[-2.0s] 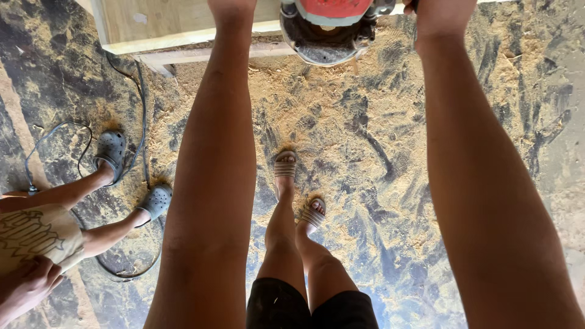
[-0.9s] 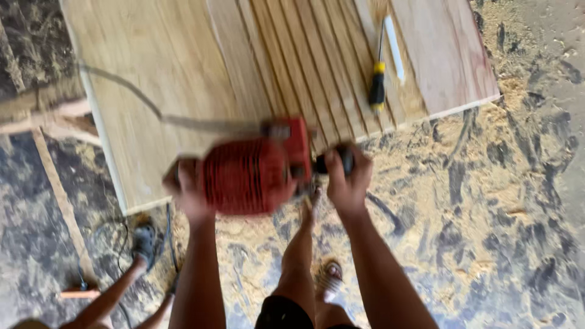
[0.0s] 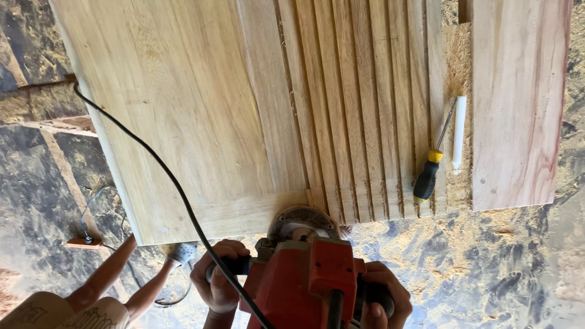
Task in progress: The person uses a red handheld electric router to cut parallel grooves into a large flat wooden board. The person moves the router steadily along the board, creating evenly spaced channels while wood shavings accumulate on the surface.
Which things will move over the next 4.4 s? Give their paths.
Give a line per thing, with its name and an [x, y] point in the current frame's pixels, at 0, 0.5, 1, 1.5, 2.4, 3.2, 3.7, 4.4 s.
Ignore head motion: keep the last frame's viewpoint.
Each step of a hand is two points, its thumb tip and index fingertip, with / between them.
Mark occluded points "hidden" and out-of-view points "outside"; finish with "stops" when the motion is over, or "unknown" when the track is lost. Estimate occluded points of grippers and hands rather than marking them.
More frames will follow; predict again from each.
red electric router: [302, 279] [308, 295] [307, 303] [311, 308] [311, 303] [316, 307] [313, 310] [309, 318]
left hand: [220, 262]/[235, 252] [229, 276]/[245, 265] [233, 288]/[250, 275] [238, 294]/[249, 284] [235, 288]/[250, 273] [237, 292]/[249, 277] [236, 292]/[248, 275] [233, 295]/[244, 274]
right hand: [376, 295]/[364, 276] [389, 312]/[376, 287] [387, 325]/[381, 299] [394, 326]/[386, 299] [391, 318]/[378, 288] [397, 320]/[380, 287] [394, 317]/[379, 287] [384, 320]/[373, 295]

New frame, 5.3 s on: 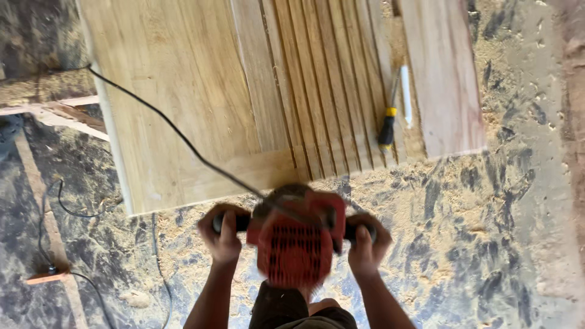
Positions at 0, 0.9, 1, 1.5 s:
red electric router: [294, 238] [303, 195] [306, 192] [298, 194]
left hand: [230, 207]/[243, 209] [248, 159]/[251, 168] [242, 163]/[245, 172] [231, 180]/[235, 188]
right hand: [362, 225]/[349, 222] [372, 207]/[357, 203] [390, 202]/[372, 202] [377, 195]/[354, 198]

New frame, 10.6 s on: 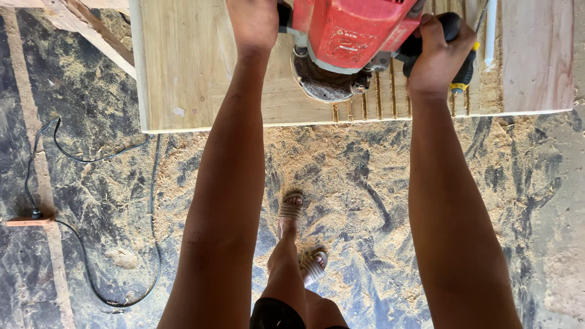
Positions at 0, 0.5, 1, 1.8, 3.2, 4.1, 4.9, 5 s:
red electric router: [347, 37] [357, 51] [356, 68] [363, 88] [358, 73] [350, 22] outside outside
left hand: outside outside/[278, 29] [279, 19]/[280, 48] [280, 46]/[284, 71] [279, 29]/[282, 54] outside outside outside
right hand: [431, 21]/[434, 42] [430, 50]/[431, 64] [429, 70]/[427, 85] [429, 92]/[427, 106] [432, 77]/[429, 93] [428, 18]/[430, 32] [423, 0]/[418, 12] outside/[419, 10]

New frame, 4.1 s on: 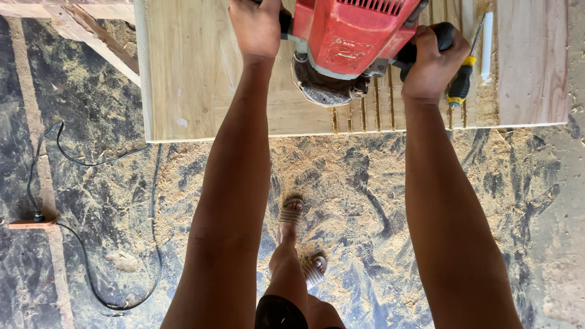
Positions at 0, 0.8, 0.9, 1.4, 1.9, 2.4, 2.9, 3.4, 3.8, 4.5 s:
red electric router: [350, 37] [351, 15] [352, 12] outside outside outside outside outside outside outside
left hand: outside/[277, 6] outside outside outside outside outside outside outside outside outside
right hand: [426, 33]/[428, 46] [422, 17]/[417, 28] [421, 14]/[417, 26] outside/[416, 12] outside outside outside outside outside outside

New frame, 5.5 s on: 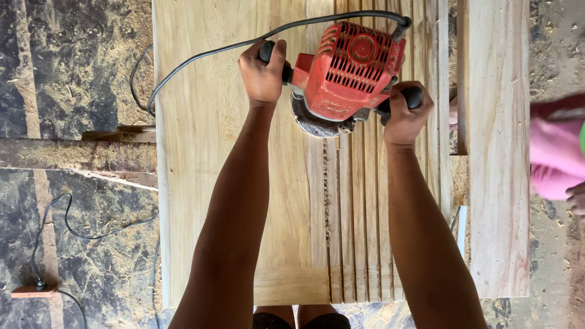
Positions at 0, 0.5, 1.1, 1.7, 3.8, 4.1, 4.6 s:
red electric router: [346, 78] [345, 68] [345, 63] [344, 66] [341, 83] [339, 74] [339, 74]
left hand: [283, 42]/[279, 59] [282, 30]/[280, 48] [280, 22]/[278, 40] [280, 25]/[280, 41] unknown
right hand: [399, 95]/[396, 89] [392, 86]/[403, 58] [393, 78]/[395, 70] [396, 83]/[395, 80] [407, 98]/[415, 82] [421, 197]/[415, 188] [426, 290]/[409, 302]

